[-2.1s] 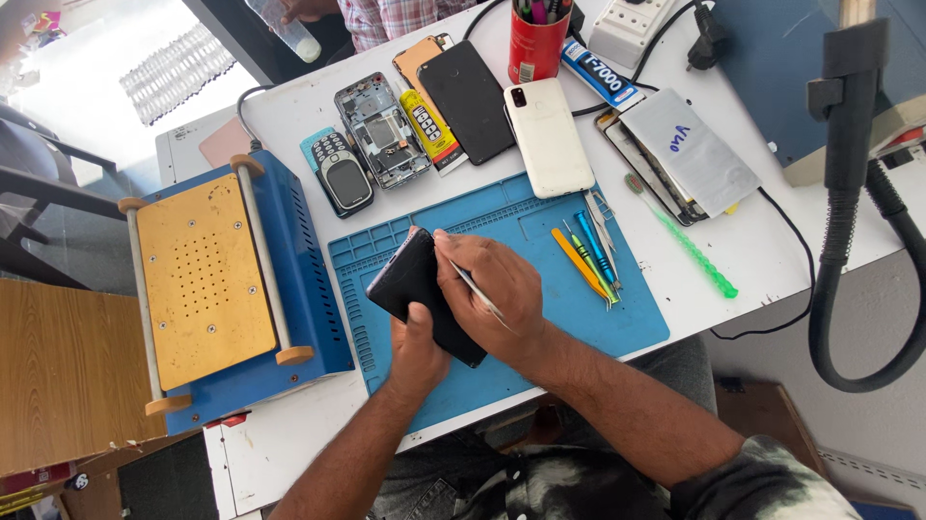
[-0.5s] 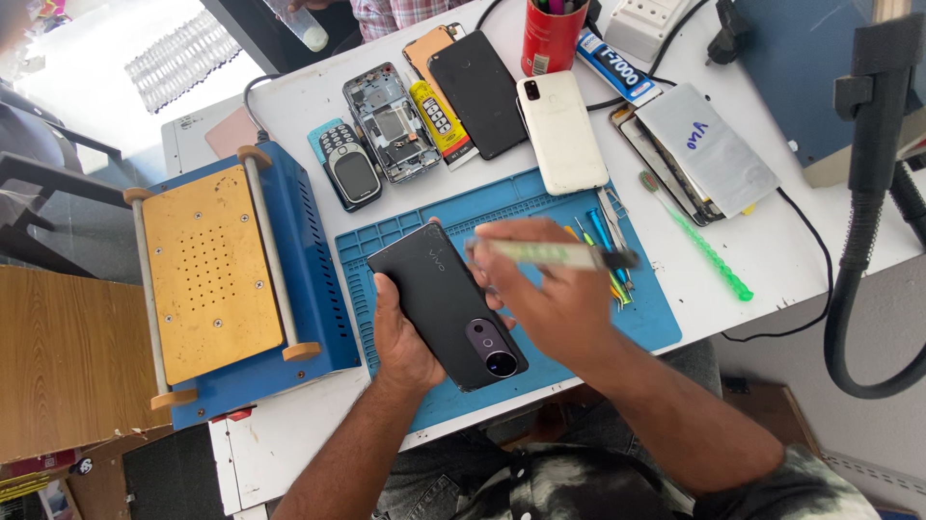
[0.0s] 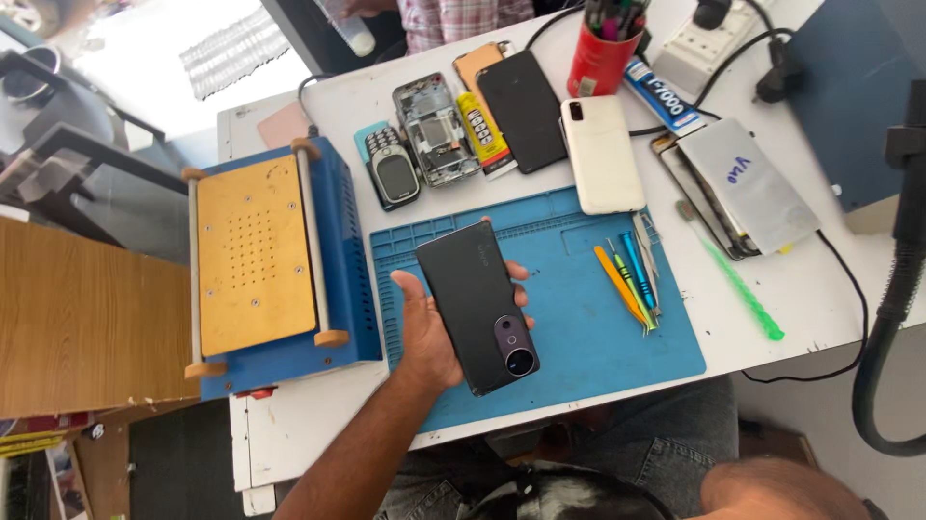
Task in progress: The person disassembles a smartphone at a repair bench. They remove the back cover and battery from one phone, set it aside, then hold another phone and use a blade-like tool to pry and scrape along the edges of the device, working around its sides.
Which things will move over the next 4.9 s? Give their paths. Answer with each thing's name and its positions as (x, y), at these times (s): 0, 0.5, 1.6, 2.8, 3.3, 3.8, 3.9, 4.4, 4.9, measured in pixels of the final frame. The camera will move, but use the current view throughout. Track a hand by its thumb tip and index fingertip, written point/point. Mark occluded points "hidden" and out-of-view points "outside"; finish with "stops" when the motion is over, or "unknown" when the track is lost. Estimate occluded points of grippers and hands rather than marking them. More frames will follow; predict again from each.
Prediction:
black smartphone with purple camera module: (477, 306) (485, 330) (492, 348) (493, 360) (500, 374) (492, 368) (489, 365) (493, 360) (500, 376)
flat metal pry tool with green label: hidden hidden (584, 280) (557, 260) (554, 240) (569, 267) (565, 283) (548, 256) (546, 240)
left hand: (388, 272)/(481, 227) (450, 268)/(492, 233) (471, 290)/(532, 314) (506, 351)/(539, 331) (506, 382)/(555, 350) (499, 370)/(544, 349) (499, 364)/(540, 346) (501, 353)/(539, 332) (502, 379)/(555, 354)

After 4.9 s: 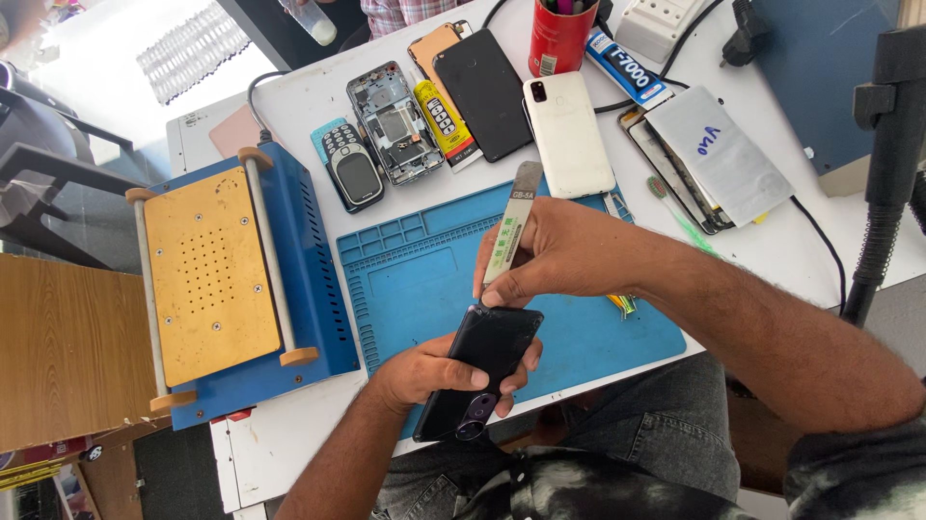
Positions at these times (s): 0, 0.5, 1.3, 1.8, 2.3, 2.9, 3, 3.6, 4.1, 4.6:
black smartphone with purple camera module: (479, 373) (470, 316) (476, 322) (480, 326) (484, 334) (479, 339) (473, 336) (479, 341) (484, 346) (485, 351)
flat metal pry tool with green label: (511, 231) (543, 211) (522, 245) (503, 296) (510, 246) (510, 270) (532, 295) (523, 283) (508, 232) (505, 232)
left hand: (479, 377)/(534, 343) (462, 281)/(486, 256) (468, 286)/(492, 276) (467, 283)/(467, 232) (480, 297)/(472, 240) (468, 304)/(468, 239) (463, 300)/(461, 237) (468, 299)/(463, 239) (481, 315)/(493, 257) (482, 312)/(498, 259)
right hand: (489, 304)/(483, 295) (490, 236)/(481, 232) (478, 263)/(469, 244) (473, 277)/(465, 257) (475, 262)/(472, 249) (483, 281)/(462, 260) (494, 289)/(466, 265) (485, 276)/(466, 258) (489, 278)/(472, 266) (491, 273)/(474, 266)

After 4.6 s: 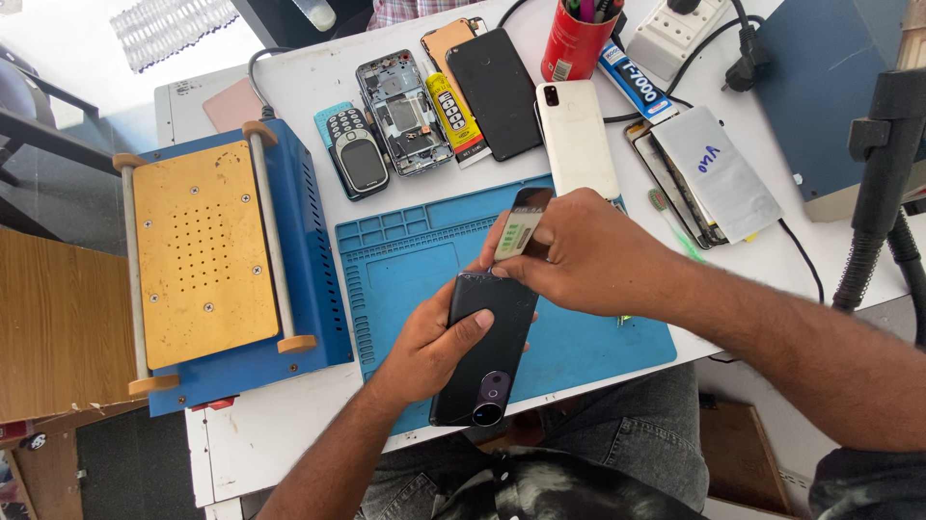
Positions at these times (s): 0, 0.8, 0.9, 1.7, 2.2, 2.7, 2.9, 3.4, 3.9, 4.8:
black smartphone with purple camera module: (485, 350) (491, 336) (485, 336) (446, 292) (430, 276) (506, 268) (479, 283) (462, 288) (461, 287) (457, 269)
flat metal pry tool with green label: (518, 231) (551, 196) (557, 190) (542, 284) (519, 313) (588, 205) (524, 209) (567, 268) (581, 282) (575, 274)
left hand: (487, 310)/(502, 259) (490, 299)/(505, 248) (485, 293)/(500, 241) (380, 238)/(425, 206) (354, 246)/(381, 200) (459, 265)/(465, 225) (478, 278)/(474, 234) (463, 285)/(460, 239) (464, 282)/(459, 238) (462, 274)/(462, 240)
right hand: (502, 271)/(484, 263) (510, 249)/(504, 241) (518, 230)/(513, 220) (528, 299)/(515, 313) (511, 315)/(499, 320) (550, 217)/(546, 207) (506, 218)/(497, 220) (570, 261)/(522, 290) (536, 299)/(522, 289) (522, 275)/(520, 260)

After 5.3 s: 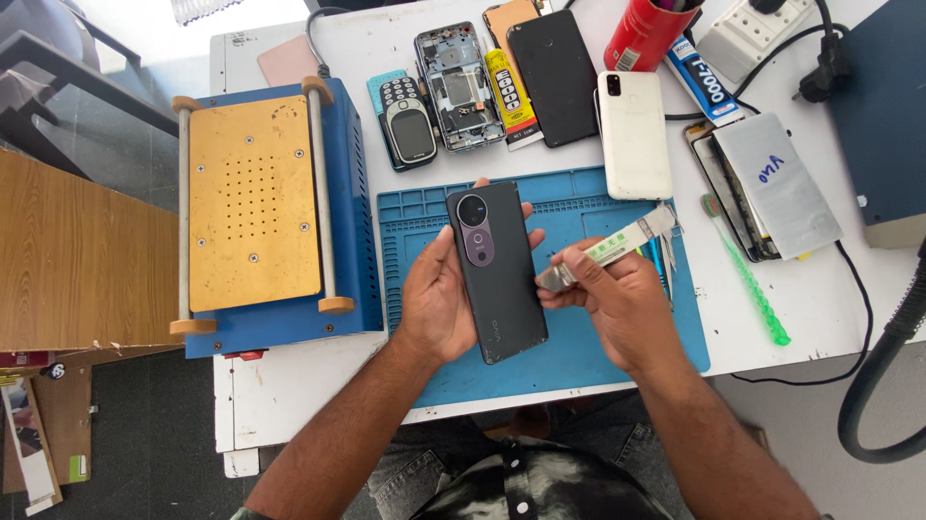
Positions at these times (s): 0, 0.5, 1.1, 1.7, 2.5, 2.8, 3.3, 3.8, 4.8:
black smartphone with purple camera module: (498, 270) (503, 274) (500, 275) (498, 281) (489, 264) (490, 266) (494, 266) (478, 259) (481, 271)
flat metal pry tool with green label: (608, 250) (586, 273) (612, 287) stops
slim metal scalpel: (668, 238) (668, 238) (668, 238) (668, 238) (668, 238) (670, 235) (695, 226) (795, 224) (578, 267)
left hand: (445, 227)/(485, 183) (465, 236)/(462, 178) (468, 251)/(453, 179) (468, 272)/(458, 179) (459, 238)/(463, 186) (466, 242)/(462, 186) (464, 239)/(464, 186) (439, 223)/(475, 189) (457, 248)/(450, 178)
right hand: (575, 255)/(558, 263) (575, 281)/(589, 274) (538, 362)/(539, 314) (529, 378)/(530, 331) (664, 244)/(667, 236) (664, 253)/(667, 231) (683, 211)/(685, 235) (794, 251)/(777, 272) (506, 233)/(501, 211)

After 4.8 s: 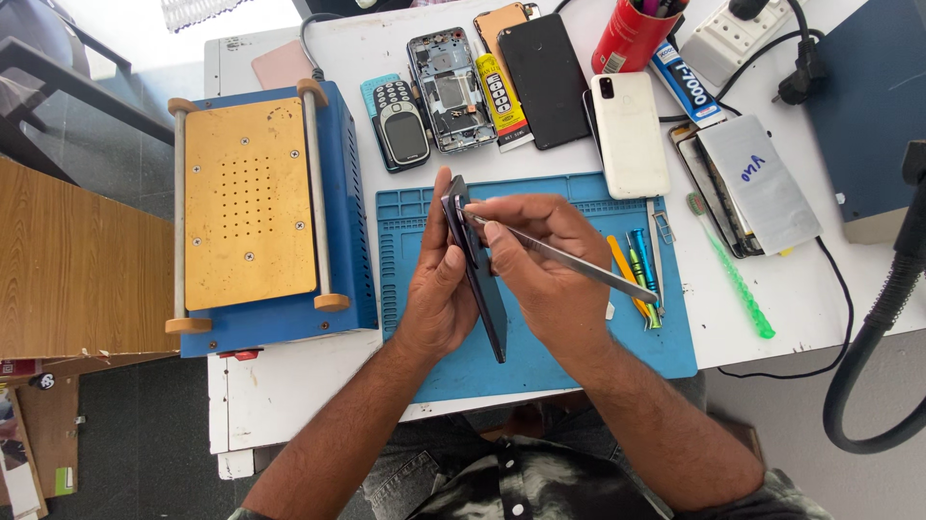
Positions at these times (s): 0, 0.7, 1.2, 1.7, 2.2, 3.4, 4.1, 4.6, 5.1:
black smartphone with purple camera module: (475, 269) (476, 264) (466, 259) (463, 261) (463, 262) (451, 253) (443, 253) stops
slim metal scalpel: (567, 260) (570, 257) (557, 284) (560, 297) (561, 310) (542, 332) (533, 350) (518, 388) (526, 393)
left hand: (450, 246)/(443, 179) (451, 246)/(437, 177) (438, 239)/(423, 172) (434, 240)/(425, 171) (432, 242)/(426, 171) (413, 234)/(408, 166) (399, 222)/(400, 166) (388, 216)/(384, 165) (388, 213)/(384, 166)
right hand: (498, 229)/(493, 209) (482, 226)/(481, 214) (473, 245)/(473, 237) (476, 263)/(476, 255) (477, 272)/(477, 265) (467, 288)/(470, 280) (466, 306)/(468, 300) (467, 327)/(466, 322) (473, 334)/(475, 329)

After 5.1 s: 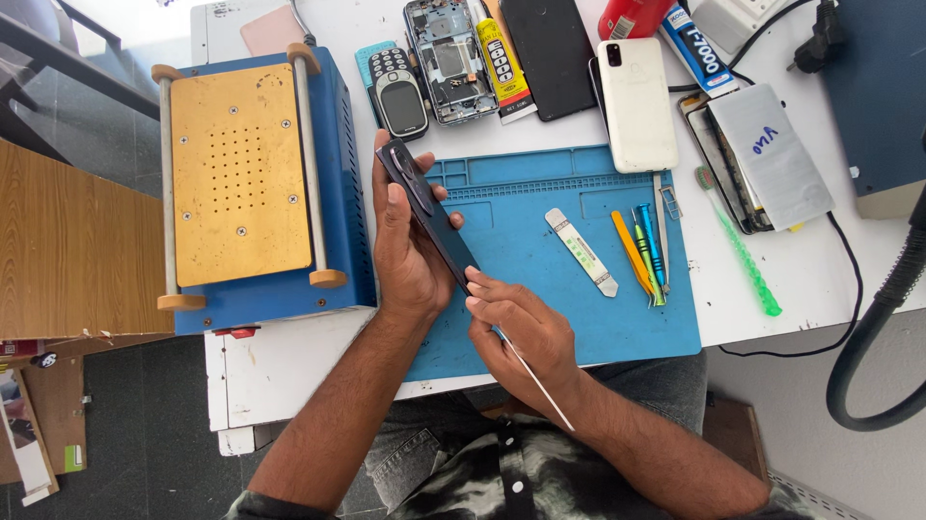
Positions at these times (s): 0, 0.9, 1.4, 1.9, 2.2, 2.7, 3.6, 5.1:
black smartphone with purple camera module: (435, 228) (432, 220) (394, 210) (416, 219) (413, 216) (417, 215) (416, 221) (434, 219)
slim metal scalpel: (527, 370) (524, 366) (529, 373) (556, 349) (552, 347) (539, 352) (514, 369) (554, 327)
left hand: (384, 186)/(380, 138) (424, 199)/(356, 148) (376, 185)/(326, 143) (397, 193)/(340, 141) (400, 196)/(342, 142) (413, 202)/(343, 141) (410, 194)/(328, 144) (430, 203)/(368, 142)
right hand: (473, 311)/(475, 306) (474, 285)/(474, 284) (481, 305)/(481, 302) (484, 304)/(490, 290) (476, 301)/(483, 286) (474, 299)/(478, 289) (473, 302)/(475, 296) (476, 281)/(483, 274)

